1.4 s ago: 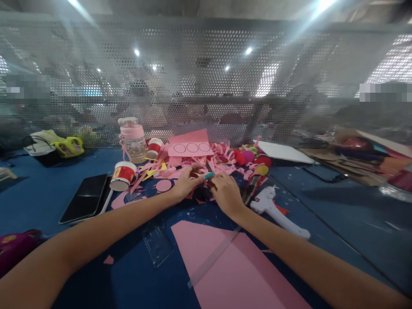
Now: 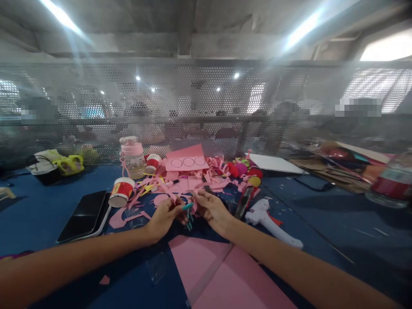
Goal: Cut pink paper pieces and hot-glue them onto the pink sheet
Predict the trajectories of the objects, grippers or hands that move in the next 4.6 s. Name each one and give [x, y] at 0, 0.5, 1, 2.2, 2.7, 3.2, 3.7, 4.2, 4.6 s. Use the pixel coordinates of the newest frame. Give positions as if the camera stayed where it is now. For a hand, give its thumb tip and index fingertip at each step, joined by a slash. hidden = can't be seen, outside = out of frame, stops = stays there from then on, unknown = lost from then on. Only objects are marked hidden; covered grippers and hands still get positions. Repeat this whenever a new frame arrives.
pink paper strip: [192, 203] [194, 203] [195, 189] [198, 187] [197, 196] [191, 193] [195, 197] [196, 198] [198, 200]
left hand: [190, 204]/[186, 208] [186, 199]/[187, 209] [194, 185]/[194, 193] [193, 183]/[192, 193] [187, 180]/[187, 189] [185, 180]/[186, 188] [191, 184]/[191, 194] [197, 190]/[193, 205] [199, 192]/[195, 202]
right hand: [194, 195]/[197, 192] [205, 181]/[202, 189] [198, 188]/[203, 191] [201, 185]/[201, 189] [205, 183]/[206, 188] [204, 183]/[203, 185] [200, 186]/[203, 193] [200, 190]/[201, 198] [203, 183]/[205, 194]

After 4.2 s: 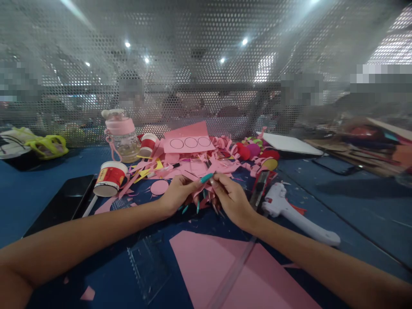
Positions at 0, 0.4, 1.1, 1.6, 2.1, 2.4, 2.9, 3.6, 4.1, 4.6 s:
left hand: [206, 179]/[200, 197] [210, 182]/[204, 194] [213, 188]/[207, 196] [201, 172]/[194, 183] [201, 174]/[195, 185] [201, 175]/[196, 186] [202, 175]/[197, 187] [203, 176]/[199, 188] [202, 175]/[195, 186] [204, 174]/[196, 186]
right hand: [210, 180]/[211, 189] [215, 170]/[217, 184] [214, 169]/[220, 185] [217, 168]/[220, 162] [220, 174]/[220, 175] [213, 175]/[220, 178] [211, 172]/[220, 161] [233, 149]/[238, 183] [213, 163]/[216, 162] [215, 165]/[207, 152]

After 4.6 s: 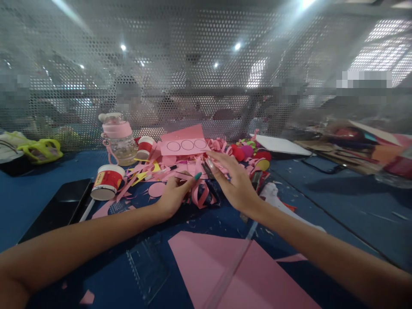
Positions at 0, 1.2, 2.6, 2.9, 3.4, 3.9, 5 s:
pink paper strip: [200, 192] [198, 191] [197, 185] [200, 184] [204, 174] [206, 174] [207, 180]
left hand: [200, 175]/[193, 187] [194, 174]/[193, 177] [196, 172]/[194, 181] [196, 173]/[195, 178] [193, 171]/[189, 176] [191, 183]/[193, 165] [198, 185]/[201, 186]
right hand: [211, 166]/[203, 155] [196, 184]/[198, 180] [198, 184]/[199, 187] [202, 179]/[207, 188] [216, 170]/[217, 177] [213, 171]/[214, 180] [213, 171]/[214, 185]

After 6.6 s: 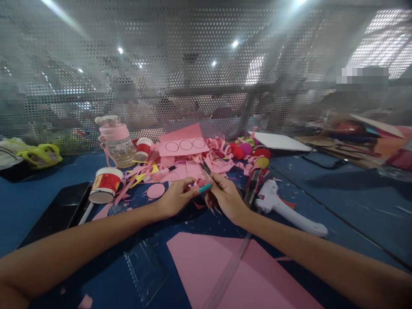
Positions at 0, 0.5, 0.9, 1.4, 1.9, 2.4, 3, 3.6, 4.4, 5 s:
left hand: [204, 188]/[202, 190] [206, 190]/[198, 196] [200, 180]/[197, 190] [199, 182]/[200, 187] [201, 183]/[199, 188] [202, 185]/[197, 192] [199, 181]/[196, 193] [205, 189]/[200, 190] stops

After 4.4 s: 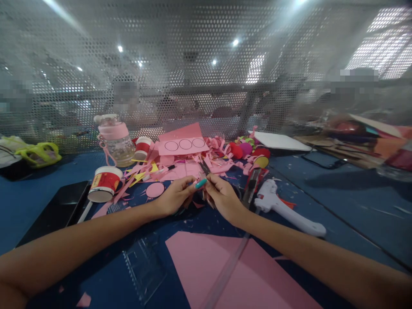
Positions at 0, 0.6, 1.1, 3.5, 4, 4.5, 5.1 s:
pink paper strip: [202, 182] [202, 181] [202, 182] [198, 182] [199, 182] [195, 177] [200, 183]
left hand: [201, 183]/[198, 191] [202, 186]/[200, 189] [201, 185]/[199, 188] [199, 180]/[198, 185] [199, 181]/[199, 186] [197, 176]/[196, 180] [201, 179]/[196, 189]

